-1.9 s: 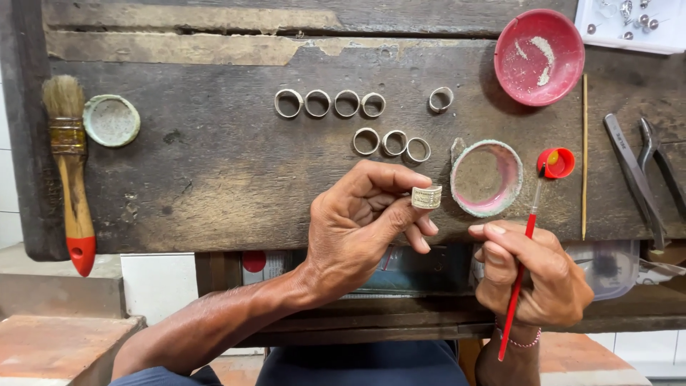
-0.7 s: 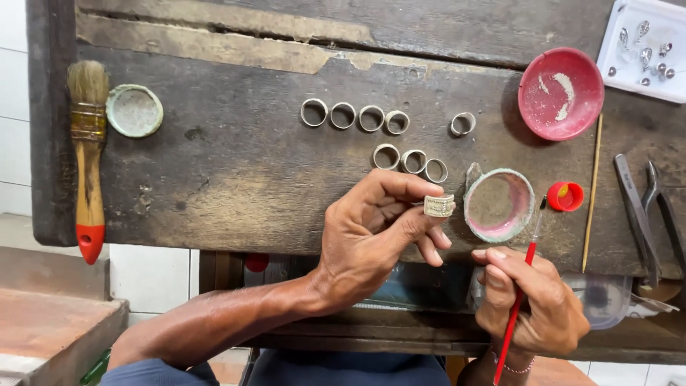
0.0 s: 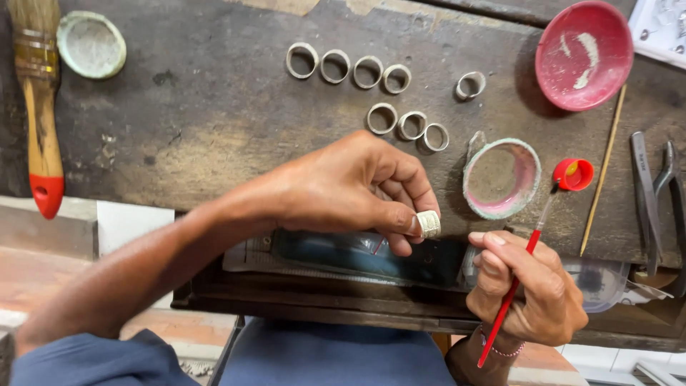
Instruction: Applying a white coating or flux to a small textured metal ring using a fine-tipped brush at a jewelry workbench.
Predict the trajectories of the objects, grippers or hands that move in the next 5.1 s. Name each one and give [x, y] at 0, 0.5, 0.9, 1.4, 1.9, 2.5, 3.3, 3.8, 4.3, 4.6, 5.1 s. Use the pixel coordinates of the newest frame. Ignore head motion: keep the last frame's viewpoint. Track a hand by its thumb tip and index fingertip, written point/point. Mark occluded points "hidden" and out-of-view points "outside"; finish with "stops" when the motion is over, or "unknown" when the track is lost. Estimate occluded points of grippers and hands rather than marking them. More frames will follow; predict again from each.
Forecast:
wide ornate textured silver ring: [429, 224] [413, 233] [413, 232] [429, 219] [458, 197] [457, 193] [454, 194] stops
thin red fine-tipped brush: [516, 279] [508, 275] [506, 274] [546, 274] [589, 264] [578, 242] [569, 241] [577, 269] [570, 297] stops
left hand: [420, 231]/[427, 229] [399, 240]/[414, 236] [401, 241]/[411, 236] [429, 226]/[427, 224] [453, 203]/[458, 195] [448, 194]/[456, 183] [444, 195]/[454, 183] [443, 191]/[449, 180] [444, 194]/[449, 186] stops
right hand: [498, 251]/[500, 247] [490, 249]/[495, 243] [489, 248]/[491, 239] [527, 246]/[528, 244] [589, 264]/[576, 213] [553, 218]/[547, 215] [547, 216]/[539, 213] [564, 260]/[561, 250] [541, 269]/[537, 262] [540, 269]/[534, 262] [536, 270]/[532, 264]

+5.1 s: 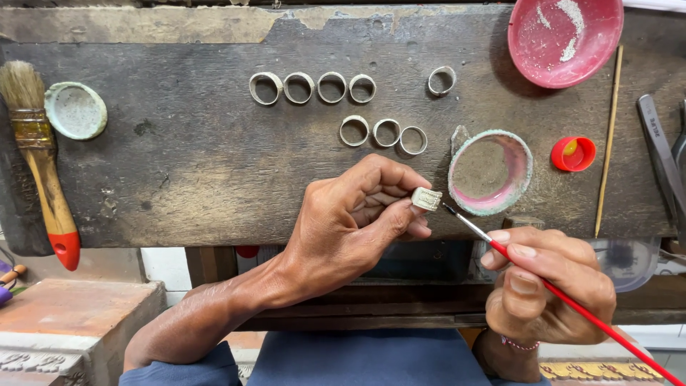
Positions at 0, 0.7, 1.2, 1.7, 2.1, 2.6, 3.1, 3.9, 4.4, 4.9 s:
wide ornate textured silver ring: [427, 199] [426, 201] [426, 201] [425, 201] [426, 200] [426, 201] [426, 201] [436, 211] [434, 207] [433, 204]
thin red fine-tipped brush: [560, 295] [553, 290] [550, 289] [549, 291] [551, 290] [550, 290] [549, 290] [569, 224] [566, 223] [564, 266]
left hand: [416, 204]/[420, 192] [411, 205]/[418, 191] [408, 204]/[418, 191] [411, 207]/[418, 191] [410, 206]/[417, 191] [410, 206]/[418, 191] [410, 208]/[418, 192] [428, 215]/[431, 211] [425, 211]/[429, 205] [426, 211]/[427, 200]
right hand: [526, 268]/[525, 261] [523, 265]/[523, 258] [519, 262]/[515, 253] [518, 265]/[515, 255] [521, 266]/[518, 257] [521, 266]/[519, 257] [520, 264]/[511, 255] [547, 203]/[545, 202] [545, 202]/[539, 201] [561, 258]/[547, 244]

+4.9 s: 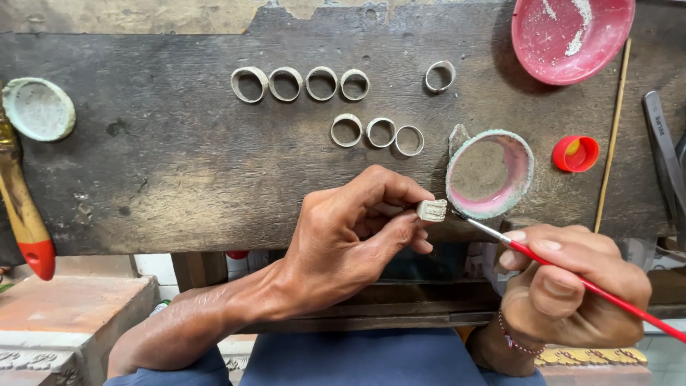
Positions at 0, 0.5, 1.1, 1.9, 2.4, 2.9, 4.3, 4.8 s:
thin red fine-tipped brush: [568, 276] [568, 283] [568, 281] [568, 283] [568, 299] [565, 298] [571, 254] [568, 251]
right hand: [567, 270]/[550, 251] [549, 277]/[541, 252] [547, 273]/[536, 248] [545, 276]/[539, 253] [548, 287]/[544, 269] [540, 285]/[542, 269] [539, 228]/[536, 217] [542, 225]/[533, 217]

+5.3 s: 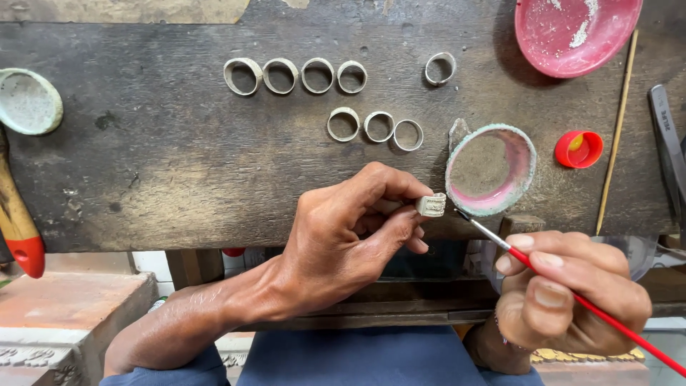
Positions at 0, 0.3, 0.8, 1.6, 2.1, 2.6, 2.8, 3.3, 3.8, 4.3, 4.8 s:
thin red fine-tipped brush: [570, 294] [566, 296] [563, 294] [563, 295] [564, 294] [563, 295] [564, 295] [562, 292] [561, 288] [560, 286] [574, 250]
right hand: [557, 272]/[554, 266] [543, 271]/[543, 266] [539, 269]/[539, 265] [536, 270]/[537, 265] [540, 273]/[541, 267] [537, 274]/[536, 266] [541, 274]/[542, 270] [543, 278]/[543, 269] [544, 274]/[541, 266] [546, 279]/[545, 265] [551, 226]/[549, 216]

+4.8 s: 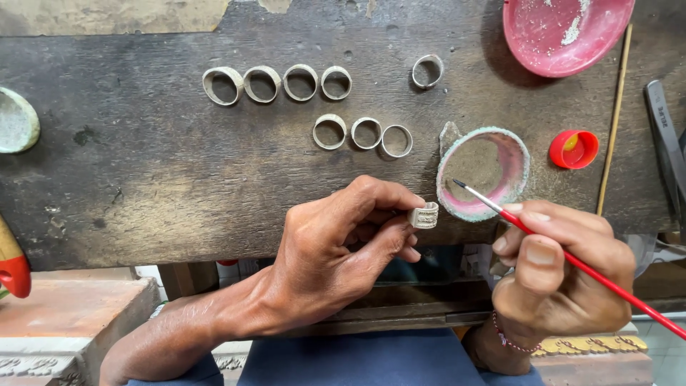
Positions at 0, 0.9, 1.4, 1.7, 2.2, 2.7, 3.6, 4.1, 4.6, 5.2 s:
thin red fine-tipped brush: [568, 258] [564, 287] [559, 305] [556, 303] [556, 304] [558, 305] [594, 316] [584, 309] [582, 294] [544, 279]
left hand: [406, 223]/[414, 210] [407, 222]/[415, 209] [407, 222]/[413, 213] [407, 223]/[412, 214] [406, 224]/[412, 212] [410, 224]/[415, 211] [415, 226]/[423, 218] [421, 223]/[423, 210] [410, 222]/[422, 205] [415, 226]/[420, 207]
right hand: [544, 234]/[542, 223] [557, 278]/[555, 268] [539, 284]/[539, 280] [530, 281]/[534, 276] [534, 284]/[538, 278] [533, 284]/[537, 278] [581, 293]/[575, 265] [577, 283]/[561, 258] [576, 275]/[559, 248] [526, 249]/[526, 243]

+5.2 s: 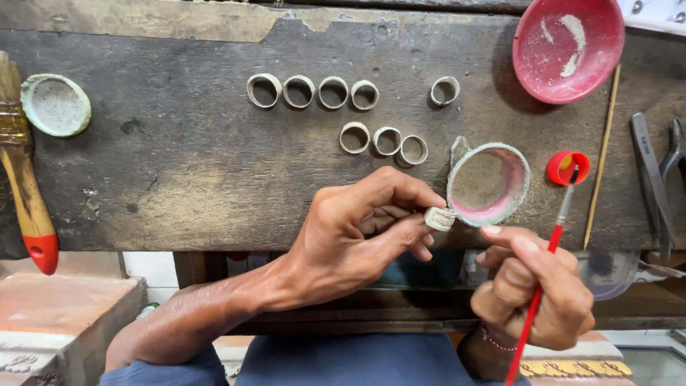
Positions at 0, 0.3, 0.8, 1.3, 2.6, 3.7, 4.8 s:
wide ornate textured silver ring: [439, 219] [450, 246] [448, 250] [445, 244] [443, 210] stops
thin red fine-tipped brush: [541, 279] [515, 279] [499, 277] [501, 269] [569, 252] [569, 261] [571, 268]
left hand: [431, 222]/[437, 206] [446, 260]/[450, 243] [447, 264]/[450, 249] [436, 250]/[452, 232] [434, 214]/[444, 196] [426, 218]/[438, 201] [428, 216]/[439, 200]
right hand: [526, 253]/[527, 246] [478, 267]/[494, 248] [468, 265]/[475, 247] [468, 256]/[477, 240] [546, 231]/[542, 222] [543, 239]/[541, 230] [567, 262]/[562, 252]

